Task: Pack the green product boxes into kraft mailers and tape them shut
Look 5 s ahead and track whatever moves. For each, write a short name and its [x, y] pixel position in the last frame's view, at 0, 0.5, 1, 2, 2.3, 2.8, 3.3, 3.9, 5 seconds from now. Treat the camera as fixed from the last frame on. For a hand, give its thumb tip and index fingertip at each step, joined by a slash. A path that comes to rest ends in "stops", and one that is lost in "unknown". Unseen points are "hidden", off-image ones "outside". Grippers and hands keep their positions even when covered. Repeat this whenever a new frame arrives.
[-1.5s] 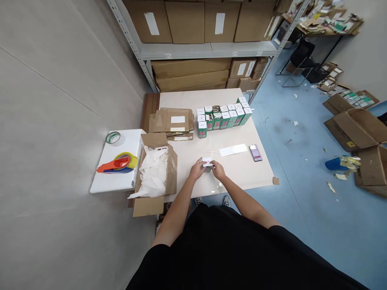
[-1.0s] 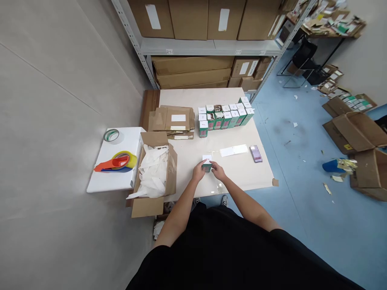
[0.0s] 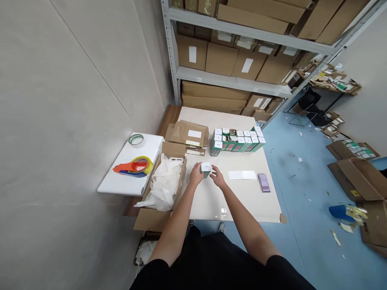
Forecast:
orange and blue tape dispenser: [135, 167] [135, 167] [138, 170] [233, 179] [254, 195] [265, 203] [264, 207] stops
left hand: [204, 172]/[203, 162] [167, 174]/[163, 164] [108, 215]/[102, 206] [204, 170]/[201, 162] [230, 179]/[230, 172] [245, 184]/[246, 177] [227, 176]/[227, 169] [181, 144]/[182, 139] [174, 132]/[173, 131]
right hand: [211, 175]/[211, 166] [179, 176]/[175, 174] [140, 178]/[136, 173] [233, 188]/[233, 185] [254, 204]/[253, 199] [262, 208]/[262, 206] [246, 183]/[244, 177] [201, 151]/[200, 144] [195, 148]/[193, 142]

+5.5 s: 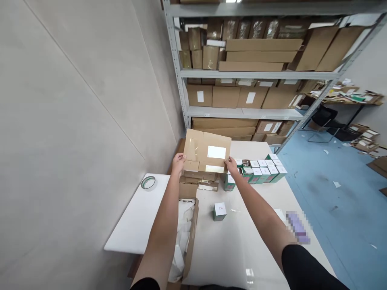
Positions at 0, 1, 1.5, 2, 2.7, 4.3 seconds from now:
kraft mailer box with white label: [207, 153] [251, 226] [248, 245] [247, 241] stops
left hand: [185, 155]/[184, 155] [240, 239]/[224, 220] [238, 249]/[220, 226] [234, 246]/[224, 223] [239, 248]/[228, 221] [233, 242]/[228, 225]
right hand: [225, 160]/[226, 157] [283, 243]/[280, 226] [275, 253]/[273, 234] [277, 251]/[272, 246] [266, 258]/[262, 248] [264, 254]/[264, 246]

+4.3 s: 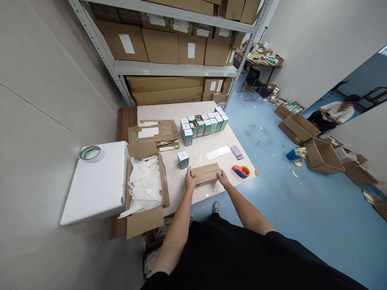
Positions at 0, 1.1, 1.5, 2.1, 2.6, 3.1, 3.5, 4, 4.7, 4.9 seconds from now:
orange and blue tape dispenser: [241, 172] [239, 170] [236, 174] [238, 170] [240, 166] [213, 163] [216, 163] [214, 164] [212, 162] [209, 163]
left hand: [196, 175]/[191, 167] [200, 168]/[193, 167] [204, 166]/[197, 165] [199, 167]/[192, 166] [200, 167]/[192, 166] [200, 167]/[193, 165] [198, 164]/[194, 162] [218, 154]/[216, 157] [208, 154]/[206, 154] [200, 160]/[198, 161]
right hand: [217, 172]/[217, 169] [242, 163]/[240, 160] [240, 174]/[239, 171] unknown

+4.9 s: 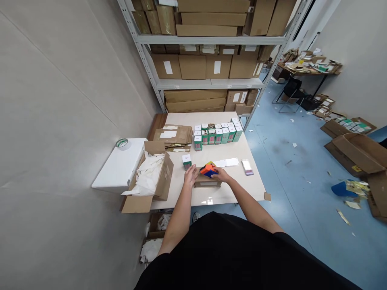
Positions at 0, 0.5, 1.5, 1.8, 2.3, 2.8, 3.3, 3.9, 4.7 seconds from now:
orange and blue tape dispenser: [209, 170] [210, 172] [205, 168] [206, 168] [204, 171] [202, 172] [203, 173] [203, 171] [233, 173]
left hand: [196, 164]/[195, 165] [194, 167]/[193, 168] [190, 171]/[189, 173] [191, 171]/[189, 174] [191, 175]/[189, 176] [192, 176]/[191, 178] unknown
right hand: [210, 176]/[209, 171] [213, 175]/[212, 171] [205, 165]/[209, 168] [206, 166]/[208, 167] [203, 169]/[208, 171] [201, 170]/[207, 171] [202, 170]/[208, 171] [202, 169]/[209, 170] [232, 172]/[238, 173]

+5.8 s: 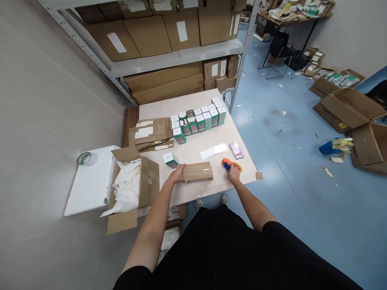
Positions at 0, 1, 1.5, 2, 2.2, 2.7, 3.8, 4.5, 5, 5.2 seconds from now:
kraft mailer box with white label: [198, 172] [195, 172] [199, 169] [199, 167] [200, 164] [200, 166] [202, 166] [199, 175] [175, 192] [171, 193]
left hand: [186, 182]/[187, 165] [185, 169]/[181, 163] [192, 174]/[184, 167] [189, 173]/[185, 166] [191, 178]/[187, 169] [192, 168]/[194, 163] [197, 179]/[195, 177] [198, 189]/[195, 188] [180, 207]/[177, 206] [175, 206]/[174, 205]
right hand: [231, 171]/[231, 165] [207, 166]/[210, 171] [212, 171]/[214, 167] [216, 164]/[217, 162] [218, 163]/[215, 164] [209, 166]/[207, 163] [209, 165]/[210, 151] [207, 170]/[204, 157] [155, 185]/[146, 176] [135, 185]/[131, 173]

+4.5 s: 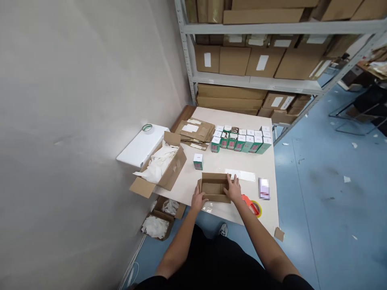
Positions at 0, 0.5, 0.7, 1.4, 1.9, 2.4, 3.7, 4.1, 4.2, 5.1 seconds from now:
green and white product box: [198, 162] [198, 162] [198, 162] [198, 162] [198, 162] [198, 162] [194, 161] [192, 160] [193, 158] [220, 174]
kraft mailer box with white label: [215, 188] [189, 189] [186, 187] [187, 187] [199, 184] [226, 186] [217, 181] stops
piece of white packing paper: hidden hidden hidden [169, 150] [188, 156] [222, 183] [214, 181] [214, 181] [214, 181] hidden
left hand: [208, 200]/[206, 197] [184, 206]/[183, 203] [182, 202]/[181, 200] [181, 200]/[180, 198] [191, 198]/[191, 195] [214, 198]/[214, 195] [193, 158]/[191, 153] [191, 158]/[189, 153] [189, 156]/[188, 151] [207, 165]/[207, 160]
right hand: [225, 189]/[228, 174] [178, 173]/[176, 162] [165, 163]/[167, 153] [169, 152]/[167, 152] [187, 159]/[184, 157] [226, 193]/[224, 184] [196, 156]/[195, 156] [193, 158]/[193, 157] [195, 157]/[196, 156] [234, 176]/[242, 176]

